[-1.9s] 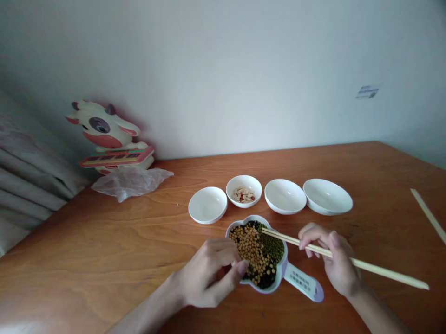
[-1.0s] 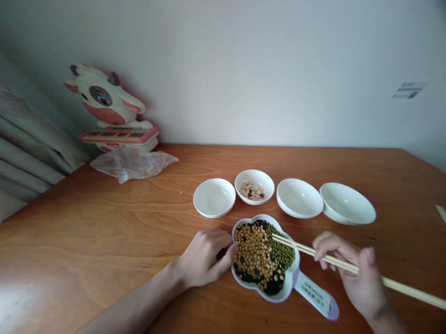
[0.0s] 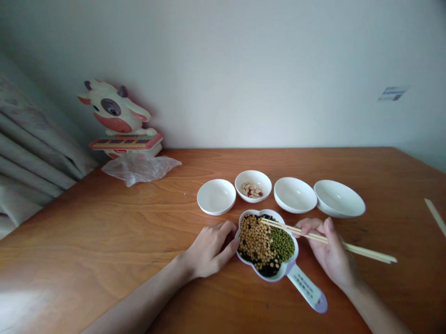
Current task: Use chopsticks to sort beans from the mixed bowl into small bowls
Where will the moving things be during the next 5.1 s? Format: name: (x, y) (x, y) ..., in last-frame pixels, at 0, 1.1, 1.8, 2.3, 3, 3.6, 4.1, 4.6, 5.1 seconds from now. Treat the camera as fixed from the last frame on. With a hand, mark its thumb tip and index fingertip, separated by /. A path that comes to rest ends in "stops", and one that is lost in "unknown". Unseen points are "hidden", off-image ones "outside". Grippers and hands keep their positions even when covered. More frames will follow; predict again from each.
pair of wooden chopsticks: (324, 239) (338, 245) (342, 218) (324, 239) (318, 242) (328, 237) (285, 200) (303, 219) (269, 254)
purple flower-shaped handled bowl of mixed beans: (266, 244) (267, 243) (270, 248) (271, 248) (272, 249) (270, 248) (266, 248) (261, 249) (257, 247)
left hand: (238, 240)/(234, 243) (238, 226)/(232, 242) (244, 230)/(234, 243) (244, 229)/(233, 243) (244, 230)/(234, 243) (241, 234)/(231, 247) (237, 237)/(227, 249) (233, 238)/(223, 249) (239, 253)/(238, 247)
right hand: (328, 220)/(303, 234) (334, 221)/(309, 237) (338, 196)/(311, 223) (323, 221)/(296, 243) (315, 226)/(288, 246) (337, 217)/(300, 241) (291, 178)/(260, 198) (316, 200)/(286, 225) (262, 265)/(258, 251)

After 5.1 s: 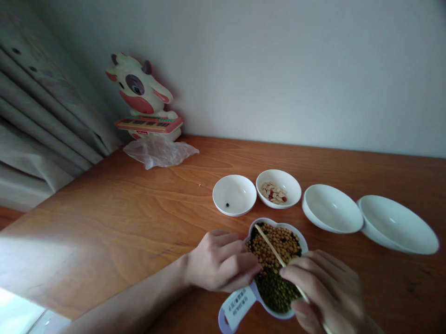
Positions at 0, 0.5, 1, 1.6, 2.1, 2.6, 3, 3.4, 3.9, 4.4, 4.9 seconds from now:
pair of wooden chopsticks: (300, 289) (264, 292) (216, 246) (213, 241) (203, 240) (201, 240) (200, 238) (201, 237) (201, 239) (204, 245) (202, 247)
purple flower-shaped handled bowl of mixed beans: (277, 266) (277, 266) (277, 266) (266, 269) stops
left hand: (256, 271)/(257, 264) (262, 268)/(271, 261) (234, 227)/(237, 248) (238, 229)/(232, 252) (226, 223)/(224, 239) (221, 226)/(219, 245) (222, 224)/(221, 242) (225, 222)/(226, 244) (228, 222)/(228, 245) (233, 230)/(233, 251) (231, 232)/(229, 251)
right hand: (290, 304)/(283, 279) (257, 302)/(268, 294) (318, 220)/(300, 235) (298, 222)/(287, 241) (299, 226)/(285, 244) (308, 225)/(291, 244) stops

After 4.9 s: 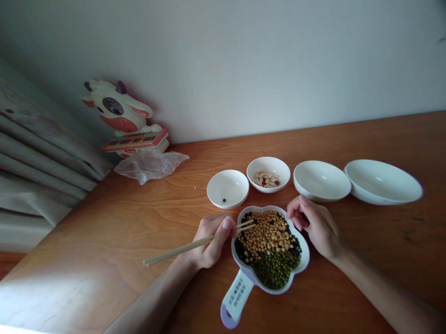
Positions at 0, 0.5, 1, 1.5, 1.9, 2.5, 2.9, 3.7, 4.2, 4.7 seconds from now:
pair of wooden chopsticks: (204, 241) (203, 235) (204, 228) (209, 227) (211, 226) (205, 221) (202, 225) (209, 229) stops
left hand: (228, 221)/(232, 241) (231, 217)/(230, 238) (227, 210)/(232, 235) (224, 212)/(223, 234) (231, 216)/(235, 221) (216, 207)/(215, 229) (217, 210)/(220, 231) (232, 214)/(231, 234) (230, 213)/(230, 235) (229, 214)/(236, 236)

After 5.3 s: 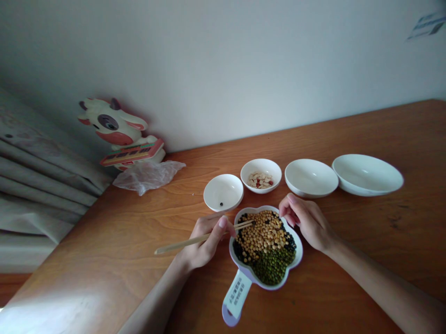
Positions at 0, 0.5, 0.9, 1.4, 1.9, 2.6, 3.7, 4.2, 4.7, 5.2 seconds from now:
pair of wooden chopsticks: (207, 238) (206, 238) (208, 239) (207, 239) (184, 232) (224, 251) (229, 246) (230, 248) (227, 251) (227, 253)
black bean: hidden hidden hidden hidden (232, 196) (227, 205) stops
left hand: (224, 220)/(233, 239) (223, 220)/(232, 241) (226, 221)/(233, 242) (226, 221)/(231, 242) (191, 209)/(209, 225) (239, 234)/(252, 245) (246, 227)/(257, 245) (247, 228)/(256, 247) (243, 229)/(253, 248) (244, 231)/(254, 249)

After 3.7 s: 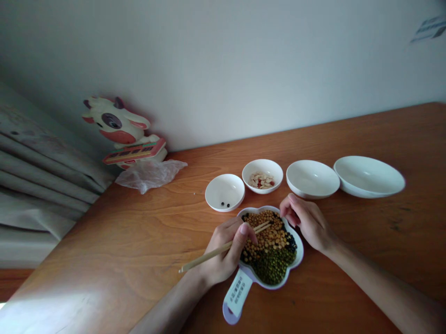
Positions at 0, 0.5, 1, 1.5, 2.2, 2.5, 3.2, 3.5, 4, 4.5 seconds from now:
pair of wooden chopsticks: (230, 245) (231, 247) (228, 250) (228, 252) (230, 249) (230, 253) (234, 255) (235, 257) (232, 256) (233, 254)
left hand: (247, 226)/(257, 244) (248, 228)/(256, 247) (244, 228)/(254, 248) (246, 231)/(255, 248) (247, 229)/(252, 248) (248, 234)/(251, 252) (254, 241)/(258, 251) (257, 244)/(258, 255) (255, 240)/(256, 254) (255, 237)/(259, 252)

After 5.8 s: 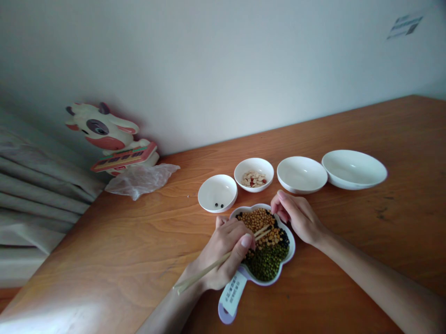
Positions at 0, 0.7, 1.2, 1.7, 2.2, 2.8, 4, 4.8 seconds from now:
pair of wooden chopsticks: (227, 255) (218, 252) (181, 226) (208, 254) (220, 253) (219, 244) (247, 311) (364, 268)
black bean: (270, 227) (267, 219) (220, 191) (224, 202) stops
left hand: (249, 238)/(253, 252) (233, 230)/(242, 247) (189, 199)/(201, 213) (218, 232)/(226, 233) (233, 239)/(231, 236) (230, 232)/(225, 228) (259, 282)/(254, 288) (216, 228)/(216, 225)
right hand: (279, 193)/(275, 216) (279, 193)/(274, 215) (280, 194)/(274, 215) (281, 197)/(276, 215) (281, 234)/(269, 229) (289, 227)/(280, 219) (272, 274)/(246, 263) (330, 228)/(308, 222)

